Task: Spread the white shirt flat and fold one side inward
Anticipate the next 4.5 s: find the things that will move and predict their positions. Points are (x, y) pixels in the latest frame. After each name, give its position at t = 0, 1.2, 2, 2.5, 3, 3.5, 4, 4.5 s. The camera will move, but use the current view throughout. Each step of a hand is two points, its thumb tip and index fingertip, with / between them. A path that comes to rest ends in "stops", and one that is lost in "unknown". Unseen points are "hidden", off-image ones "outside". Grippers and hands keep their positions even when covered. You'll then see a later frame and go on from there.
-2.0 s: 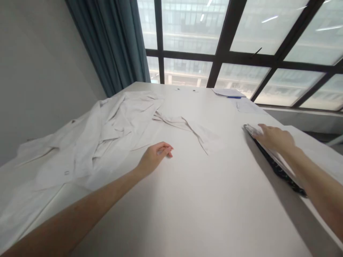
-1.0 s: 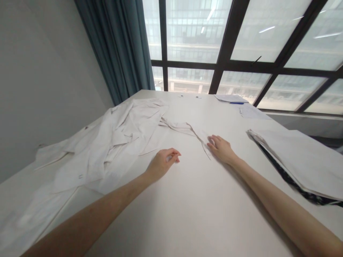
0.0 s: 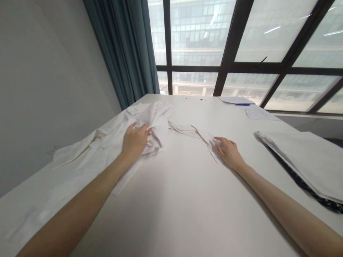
white button-up shirt: (144, 137) (169, 154) (174, 150) (178, 150) (178, 152) stops
left hand: (152, 130)/(154, 132) (156, 144)/(161, 140) (131, 132)/(134, 130) (112, 127)/(113, 126) (149, 135)/(152, 134) (172, 155)/(174, 148) (168, 151)/(173, 147) (161, 144)/(165, 145)
right hand: (216, 145)/(214, 140) (196, 165)/(192, 152) (234, 134)/(232, 130) (272, 136)/(268, 135) (237, 139)/(235, 139) (223, 140)/(222, 134) (276, 137)/(270, 130) (271, 130)/(269, 128)

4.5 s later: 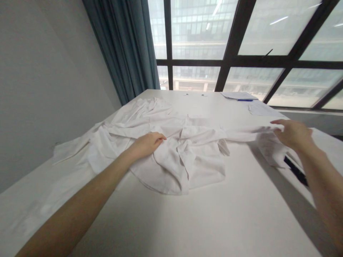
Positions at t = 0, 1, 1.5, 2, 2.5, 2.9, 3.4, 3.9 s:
white button-up shirt: (180, 148) (180, 148) (180, 148) (181, 151) (182, 160) (183, 162) (185, 163) (186, 164)
left hand: (161, 140)/(165, 141) (117, 129)/(116, 119) (154, 165)/(160, 162) (143, 155)/(143, 151) (143, 156)/(142, 161) (142, 158)/(140, 171) unknown
right hand: (274, 126)/(272, 124) (230, 138)/(222, 135) (227, 165)/(223, 171) (229, 169)/(228, 176) (246, 162)/(244, 156) (247, 155)/(234, 152) unknown

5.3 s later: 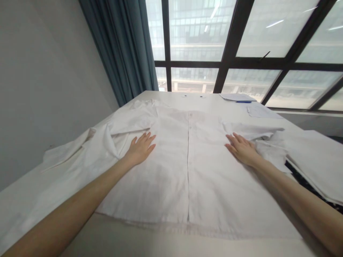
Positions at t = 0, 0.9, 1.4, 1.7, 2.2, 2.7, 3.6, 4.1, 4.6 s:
white button-up shirt: (188, 157) (188, 159) (188, 159) (188, 159) (189, 158) (190, 158) (190, 163) (190, 165) (192, 166)
left hand: (153, 145)/(154, 137) (166, 220)/(174, 216) (168, 236)/(181, 222) (165, 234)/(182, 226) (138, 212)/(168, 211) (131, 201)/(142, 209) (152, 241)/(169, 242) (131, 171)/(136, 164) (128, 172)/(133, 166)
right hand: (227, 145)/(227, 138) (234, 228)/(220, 219) (228, 239)/(217, 221) (231, 236)/(219, 228) (247, 218)/(241, 222) (258, 217)/(260, 225) (257, 183)/(255, 172) (264, 176)/(254, 169) (276, 176)/(268, 167)

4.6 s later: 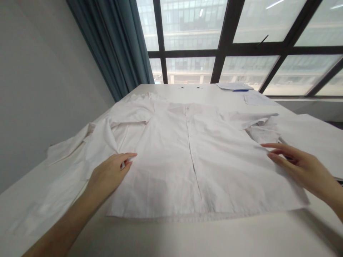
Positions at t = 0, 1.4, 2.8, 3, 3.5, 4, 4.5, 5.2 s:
left hand: (130, 161)/(135, 156) (172, 238)/(189, 216) (196, 184)/(205, 169) (195, 199)/(205, 178) (188, 142)/(185, 130) (168, 148)/(167, 137) (184, 166)/(184, 151) (148, 183)/(149, 160)
right hand: (267, 154)/(260, 149) (231, 225)/(213, 216) (222, 204)/(211, 178) (226, 212)/(212, 180) (200, 143)/(197, 134) (221, 145)/(220, 134) (204, 162)/(201, 148) (239, 183)/(234, 160)

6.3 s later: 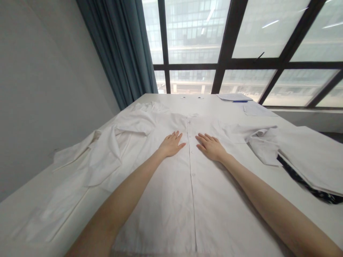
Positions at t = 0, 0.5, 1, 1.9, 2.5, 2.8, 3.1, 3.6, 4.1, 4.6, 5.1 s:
white button-up shirt: (191, 171) (190, 171) (190, 173) (191, 166) stops
left hand: (185, 144)/(181, 135) (168, 139)/(166, 132) (169, 140)/(166, 133) (187, 128)/(186, 124) (182, 116)/(184, 118) (183, 119)/(184, 122) (183, 118)/(183, 117) (184, 121)/(182, 116) unknown
right hand: (197, 145)/(196, 137) (210, 141)/(210, 135) (210, 142)/(210, 138) (199, 121)/(200, 119) (199, 116)/(195, 107) (197, 118)/(196, 115) (198, 117)/(198, 114) (198, 115)/(197, 111) (199, 115)/(203, 106) (199, 114)/(198, 113) (201, 111)/(197, 117)

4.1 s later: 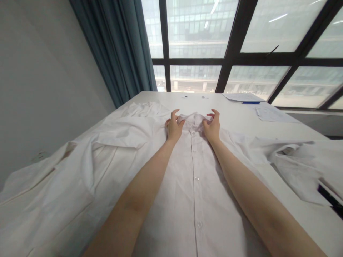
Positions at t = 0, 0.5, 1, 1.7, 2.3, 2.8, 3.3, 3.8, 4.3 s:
right hand: (206, 122)/(210, 110) (206, 121)/(205, 119) (208, 116)/(203, 124) (197, 130)/(192, 124) (203, 126)/(203, 128) (207, 126)/(206, 121) (197, 128)/(194, 123) (202, 131)/(204, 125) (196, 132)/(192, 129)

